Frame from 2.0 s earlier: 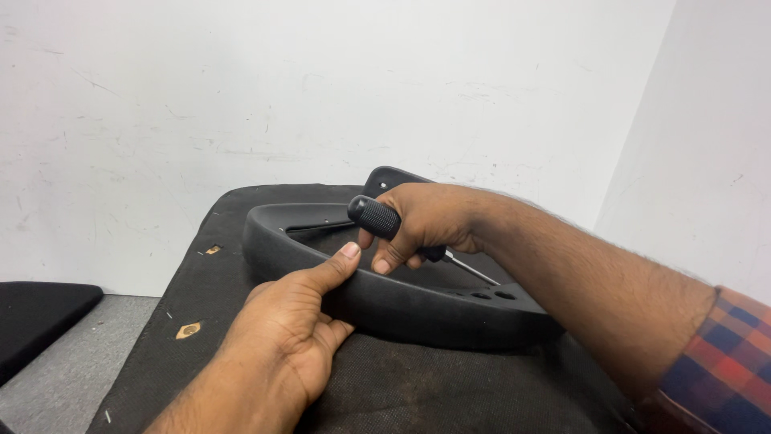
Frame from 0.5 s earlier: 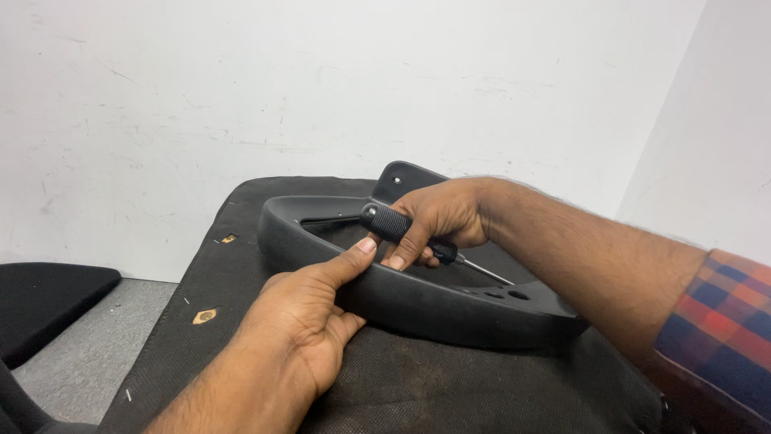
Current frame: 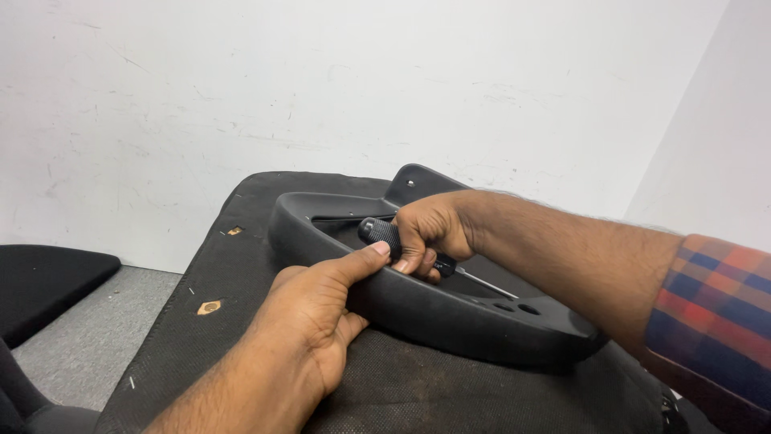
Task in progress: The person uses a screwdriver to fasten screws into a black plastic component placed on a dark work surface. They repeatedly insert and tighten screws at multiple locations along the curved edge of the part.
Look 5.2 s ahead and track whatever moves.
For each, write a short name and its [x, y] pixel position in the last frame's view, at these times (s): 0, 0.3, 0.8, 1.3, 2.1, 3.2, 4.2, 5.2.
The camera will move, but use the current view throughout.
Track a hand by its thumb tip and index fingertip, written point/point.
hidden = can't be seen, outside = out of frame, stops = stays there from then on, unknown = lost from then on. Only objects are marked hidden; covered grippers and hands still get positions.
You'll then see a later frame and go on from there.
black-handled screwdriver: [436, 260] [437, 246] [434, 253] [442, 238] [470, 259] [439, 258] [431, 261] [436, 258]
left hand: [374, 246]/[359, 289] [378, 236]/[375, 267] [391, 239]/[385, 280] [394, 244]/[372, 283] [387, 249]/[377, 278] [383, 241]/[384, 270] [387, 250]/[380, 276] [387, 249]/[376, 281]
right hand: [389, 270]/[403, 257] [390, 253]/[396, 245] [393, 260]/[384, 257] [403, 261]/[388, 235] [457, 302]/[405, 255] [408, 317]/[400, 263] stops

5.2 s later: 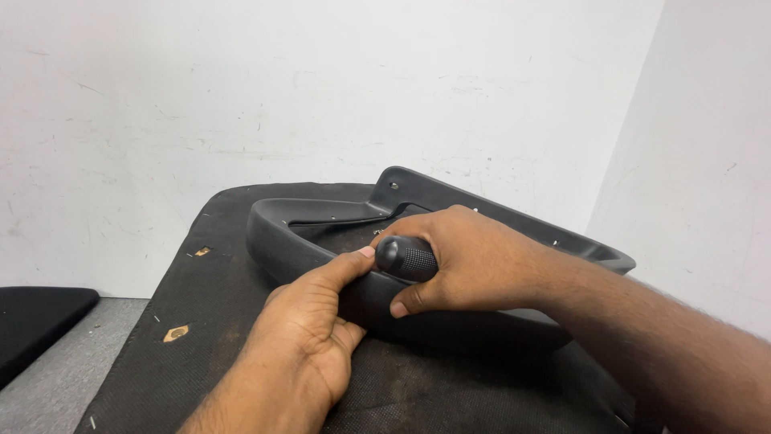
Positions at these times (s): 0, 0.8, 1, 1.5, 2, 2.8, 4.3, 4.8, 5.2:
black-handled screwdriver: [414, 259] [416, 259] [416, 256] [464, 140] [433, 135] [428, 139] [426, 150] [428, 142] [422, 148]
black plastic chair armrest: [406, 316] [405, 315] [405, 314] [414, 305] [415, 305] [411, 298] stops
left hand: [365, 254]/[358, 287] [365, 255]/[362, 284] [366, 246]/[364, 277] [361, 257]/[346, 298] [367, 252]/[353, 289] stops
right hand: [387, 318]/[375, 266] [387, 315]/[375, 263] [386, 313]/[381, 261] [437, 84]/[448, 74] [435, 98]/[485, 44] [421, 111]/[496, 48] [409, 127]/[472, 61] [413, 115]/[477, 38] [408, 121]/[466, 41]

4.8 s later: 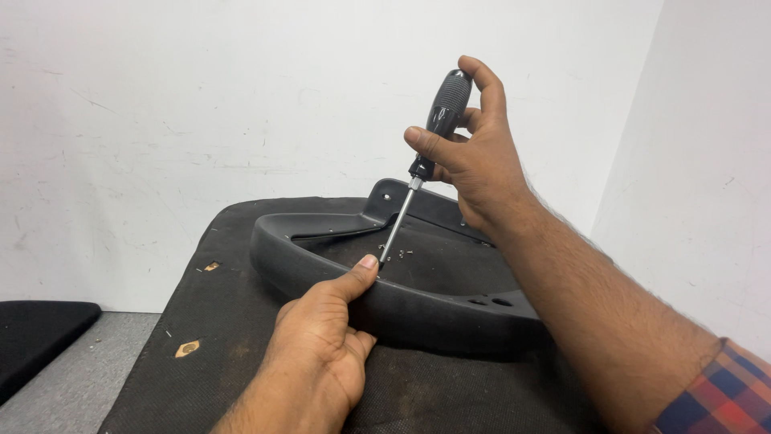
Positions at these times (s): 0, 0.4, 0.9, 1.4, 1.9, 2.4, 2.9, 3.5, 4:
black-handled screwdriver: [425, 160] [420, 165] [415, 161] [404, 160] [408, 165] [403, 166] [404, 165] [402, 164] [396, 163]
right hand: [411, 134]/[471, 62] [406, 140]/[461, 65] [396, 141]/[453, 50] [401, 138]/[437, 38] [402, 152]/[449, 65] [411, 150]/[439, 54] [409, 150]/[437, 51] [405, 150]/[439, 48] [398, 154]/[433, 43]

